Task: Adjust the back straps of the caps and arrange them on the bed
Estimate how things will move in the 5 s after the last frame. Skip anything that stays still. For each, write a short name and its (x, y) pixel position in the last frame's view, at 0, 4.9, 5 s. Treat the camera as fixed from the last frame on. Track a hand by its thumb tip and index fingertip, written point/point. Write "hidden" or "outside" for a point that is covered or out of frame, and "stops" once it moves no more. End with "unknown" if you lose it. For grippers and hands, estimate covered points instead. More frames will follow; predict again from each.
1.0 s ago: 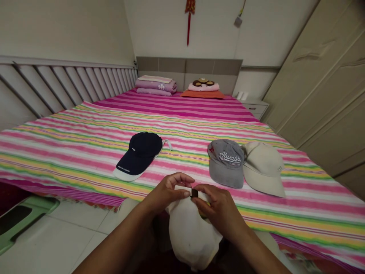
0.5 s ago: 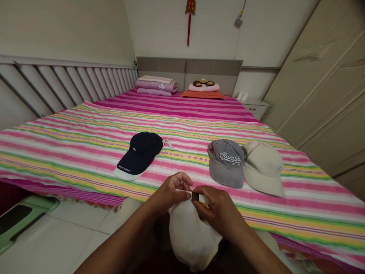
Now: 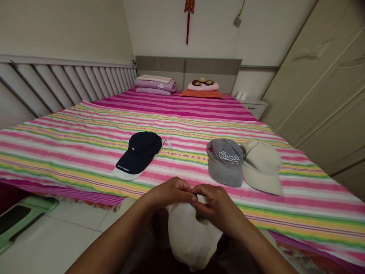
white CK cap: (192, 234) (193, 195) (188, 191)
left hand: (196, 198)/(195, 201) (173, 189)/(176, 185) (170, 185)/(170, 181)

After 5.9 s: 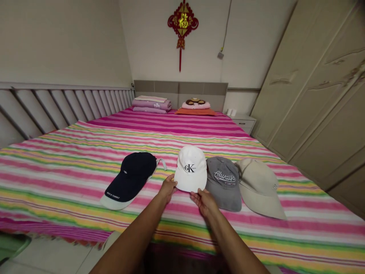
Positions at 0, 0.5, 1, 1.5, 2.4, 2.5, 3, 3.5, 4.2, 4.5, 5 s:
white CK cap: (190, 169) (188, 172) (189, 175) stops
left hand: (179, 182)/(176, 174) (175, 188)/(173, 178) (177, 189)/(175, 181) (179, 191)/(173, 182) (180, 194)/(175, 186) (180, 194)/(175, 186) (180, 194)/(175, 186) (180, 194)/(175, 186) (180, 194)/(176, 186) (180, 194)/(176, 186) (180, 190)/(173, 181)
right hand: (197, 185)/(196, 185) (196, 188)/(195, 188) (194, 197)/(200, 191) (199, 201)/(201, 202) (266, 211)/(270, 211) (268, 210)/(273, 212) (267, 206)/(274, 207) unknown

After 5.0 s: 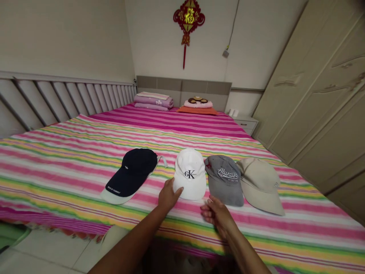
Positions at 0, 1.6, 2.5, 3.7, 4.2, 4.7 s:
navy cap: (133, 170) (133, 172) (130, 171) hidden (129, 159) (182, 199)
pale mint cap: (115, 199) (117, 200) (118, 198) (112, 173) stops
left hand: (180, 188)/(174, 178) (111, 189)/(107, 190) (113, 184)/(112, 182) unknown
right hand: (205, 199)/(207, 197) (196, 212)/(194, 211) (196, 213)/(194, 211) (196, 214)/(194, 212) (194, 213)/(193, 213) (214, 189)/(201, 182)

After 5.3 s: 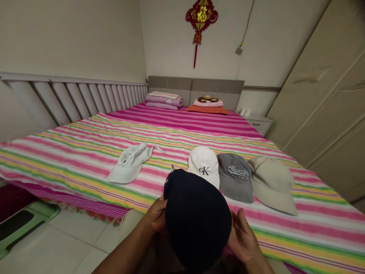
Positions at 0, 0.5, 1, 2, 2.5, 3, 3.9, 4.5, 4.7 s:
navy cap: (197, 218) (207, 232) (208, 238) (209, 247) (210, 247) (209, 246) (210, 247) stops
left hand: (174, 204)/(177, 196) (174, 200)/(180, 197) (187, 199)/(192, 196) (203, 203)/(205, 198) (211, 208)/(208, 201) (206, 199)/(205, 197) (205, 200)/(204, 196) (206, 203)/(206, 197) (206, 204)/(205, 197)
right hand: (236, 207)/(222, 205) (241, 213)/(227, 214) (243, 225)/(230, 213) (228, 214)/(223, 214) (211, 203)/(214, 208) (221, 198)/(217, 208) (218, 204)/(220, 215) (213, 204)/(218, 216) (213, 204)/(215, 214)

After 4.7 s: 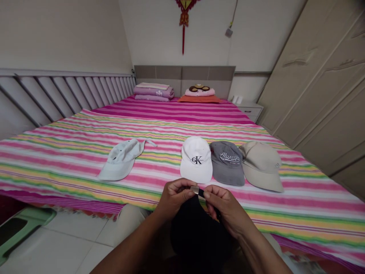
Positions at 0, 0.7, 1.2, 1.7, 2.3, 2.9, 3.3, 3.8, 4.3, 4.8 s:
navy cap: (201, 234) (200, 236) (200, 236) (199, 236) (199, 236) (199, 237) (197, 240) stops

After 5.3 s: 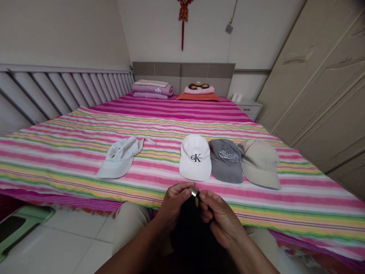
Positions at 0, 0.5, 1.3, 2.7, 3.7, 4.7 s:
left hand: (191, 190)/(193, 184) (193, 193)/(195, 187) (198, 202)/(197, 189) (188, 187)/(185, 186) (192, 195)/(192, 199) (193, 200)/(192, 200)
right hand: (200, 192)/(205, 202) (199, 194)/(200, 195) (200, 200)/(207, 198) (199, 203)/(200, 207) (200, 196)/(204, 202) (198, 205)/(195, 206)

